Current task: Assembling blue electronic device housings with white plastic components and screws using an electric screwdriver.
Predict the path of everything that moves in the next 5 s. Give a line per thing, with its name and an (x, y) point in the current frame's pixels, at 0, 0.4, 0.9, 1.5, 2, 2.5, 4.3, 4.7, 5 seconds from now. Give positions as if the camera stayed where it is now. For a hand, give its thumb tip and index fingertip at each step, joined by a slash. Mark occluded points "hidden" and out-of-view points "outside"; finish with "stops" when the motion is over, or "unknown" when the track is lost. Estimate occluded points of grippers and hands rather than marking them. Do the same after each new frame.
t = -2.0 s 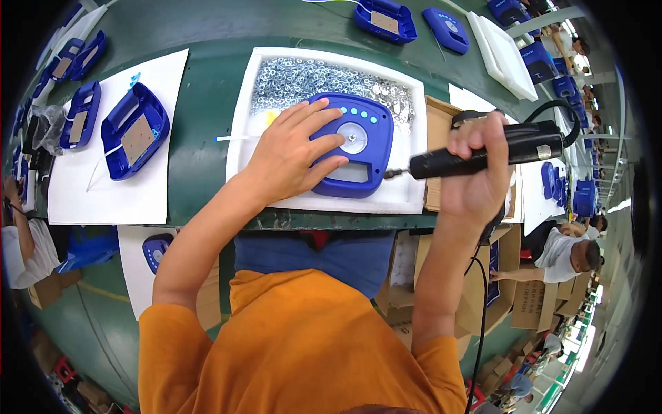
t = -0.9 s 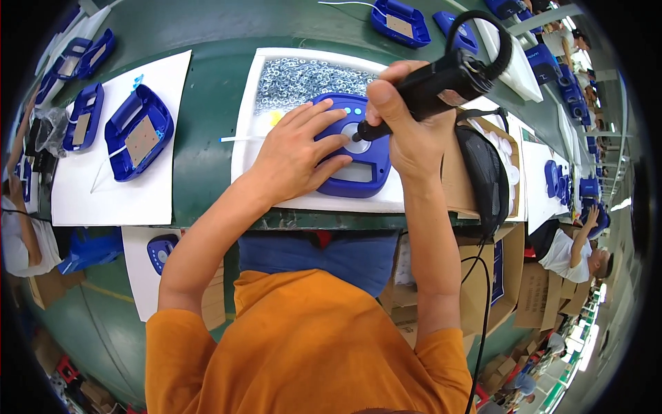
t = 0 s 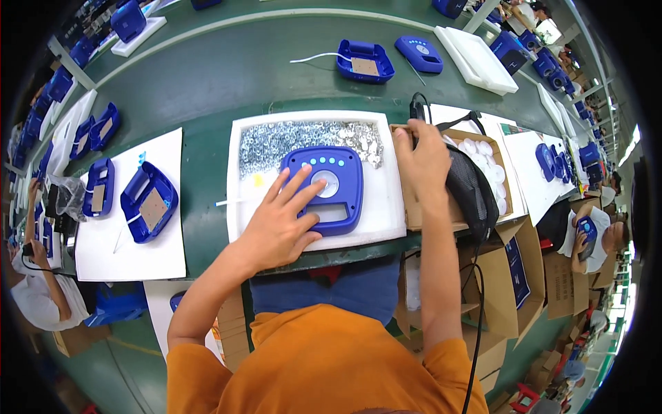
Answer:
black electric screwdriver: (418, 122) (419, 142) stops
blue device housing: (323, 188) (312, 107) (299, 55) stops
blue device housing: (364, 61) (364, 61) (364, 61) (308, 84) (302, 199) (321, 189) stops
white plastic disc: hidden hidden hidden hidden hidden hidden (454, 141) (472, 131) (337, 182)
left hand: (315, 238)/(313, 223) (281, 160)/(280, 147) (328, 76)/(343, 62) (270, 50)/(283, 60) (230, 167)/(255, 167) (262, 181)/(262, 176) (271, 188)/(268, 187) (267, 186)/(265, 185) (276, 186)/(275, 181)
right hand: (400, 132)/(410, 125) (381, 165)/(384, 161) (363, 173)/(367, 171) (380, 161)/(383, 149) (347, 198)/(345, 186) (357, 185)/(363, 193) (454, 141)/(457, 140) (468, 130)/(469, 127) (346, 171)/(345, 164)

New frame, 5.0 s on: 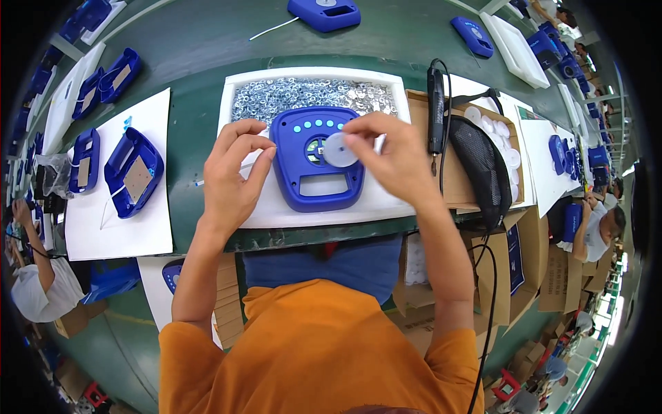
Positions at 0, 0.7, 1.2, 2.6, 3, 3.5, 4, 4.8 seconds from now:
white plastic disc: (340, 149) (320, 151) stops
left hand: (269, 151)/(268, 146) (271, 154)/(271, 150) (269, 153)/(268, 150) (311, 171)/(314, 159) (309, 171)/(311, 143) (318, 179)/(315, 145) (318, 184)/(316, 147) (315, 186)/(306, 160)
right hand: (352, 137)/(351, 129) (381, 131)/(384, 128) (373, 134)/(378, 135) (352, 164)/(354, 157) (326, 197)/(326, 171) (315, 214)/(322, 171) (314, 215)/(326, 172) (316, 209)/(327, 168)

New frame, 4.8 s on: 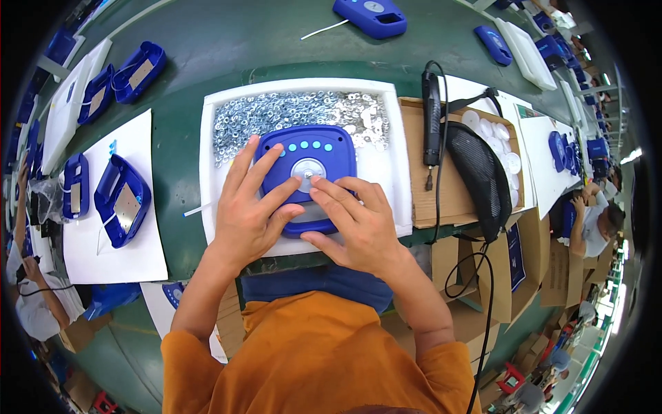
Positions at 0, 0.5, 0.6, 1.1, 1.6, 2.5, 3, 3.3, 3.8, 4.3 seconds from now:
black electric screwdriver: (431, 119) (439, 121) (436, 118) (463, 149) (342, 150) (323, 145) (327, 146) (332, 141) (452, 101) (434, 114)
left hand: (305, 210)/(296, 181) (319, 203)/(310, 179) (316, 202)/(308, 177) (314, 200)/(305, 175) (317, 201)/(305, 178) (312, 197)/(304, 176) (312, 197)/(303, 177) (312, 197)/(304, 176) (308, 196)/(301, 175) (299, 227)/(296, 211)
right hand: (308, 233)/(317, 190) (428, 120)/(450, 113) (431, 114)/(450, 112) (475, 116)/(469, 86) (303, 129)/(334, 104) (268, 136)/(298, 137) (272, 135)/(299, 124) (271, 150)/(296, 124) (442, 86)/(450, 85) (389, 115)/(401, 107)

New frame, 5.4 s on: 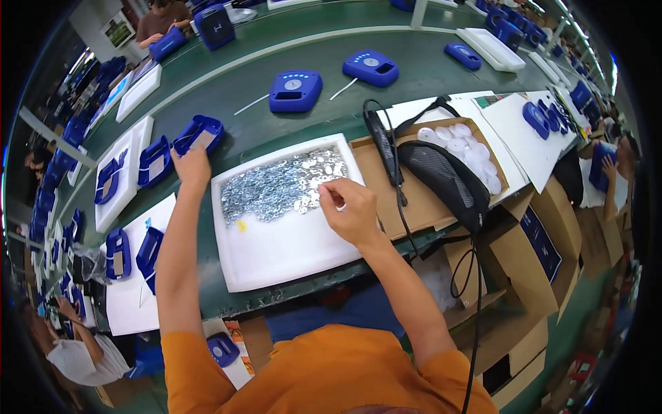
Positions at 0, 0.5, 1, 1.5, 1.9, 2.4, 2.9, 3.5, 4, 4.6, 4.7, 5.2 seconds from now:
blue device housing: (199, 137) (197, 148) (276, 270) (298, 206) (298, 223) stops
left hand: (201, 157)/(200, 151) (162, 156)/(172, 160) (225, 250)/(238, 260) (240, 225)/(246, 228) (250, 220)/(249, 219) (252, 210)/(251, 208) (249, 220)/(246, 221) (255, 227)/(252, 228) (253, 229)/(251, 229) (249, 232)/(247, 233) stops
right hand: (323, 187)/(326, 189) (321, 190)/(325, 190) (322, 265)/(320, 236) (335, 198)/(339, 197) (346, 189)/(355, 198) (358, 184)/(360, 180) (354, 184)/(356, 182) (356, 178)/(356, 174) (360, 178)/(361, 175) (352, 183)/(354, 180) (353, 183)/(354, 181) (356, 185)/(362, 183)

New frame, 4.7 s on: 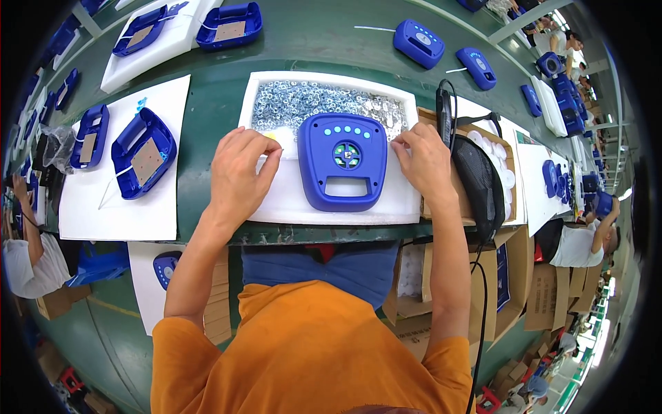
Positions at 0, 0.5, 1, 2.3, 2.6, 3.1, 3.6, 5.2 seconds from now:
blue device housing: (342, 161) (342, 161) (342, 161) (342, 162) (342, 161) (344, 161) (344, 162) (377, 132)
white plastic disc: hidden hidden hidden hidden hidden (492, 129) (374, 144) hidden
left hand: (275, 151)/(273, 151) (274, 151)/(271, 151) (303, 153)/(299, 148) (320, 162)/(321, 150) (315, 153)/(320, 144) (322, 159)/(326, 149) (330, 170)/(335, 157) (264, 152)/(262, 151)
right hand: (398, 145)/(401, 143) (400, 148)/(405, 149) (356, 159)/(359, 158) (483, 129)/(488, 130) (468, 137)/(480, 137) (484, 133)/(493, 123) (374, 162)/(374, 125) (380, 188)/(374, 166)

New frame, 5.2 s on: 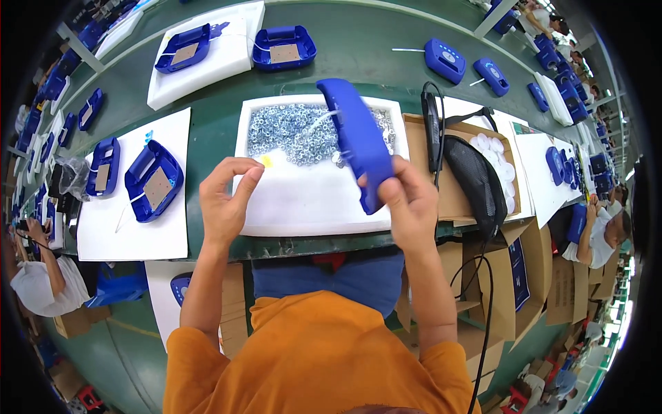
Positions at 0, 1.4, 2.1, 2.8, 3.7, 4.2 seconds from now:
blue device housing: (357, 143) (318, 171) (326, 167) (326, 175) stops
white plastic disc: hidden (398, 183) (398, 183) (401, 178) (330, 169) (328, 168)
left hand: (259, 172)/(257, 172) (232, 159)/(235, 158) (281, 165)/(281, 160) (264, 161)/(264, 156) (269, 148)/(269, 145) (260, 159)/(256, 157)
right hand: (364, 195)/(358, 175) (310, 233)/(312, 215) (320, 218)/(322, 204) (400, 194)/(398, 176) (345, 153)/(350, 146) (388, 154)/(392, 151)

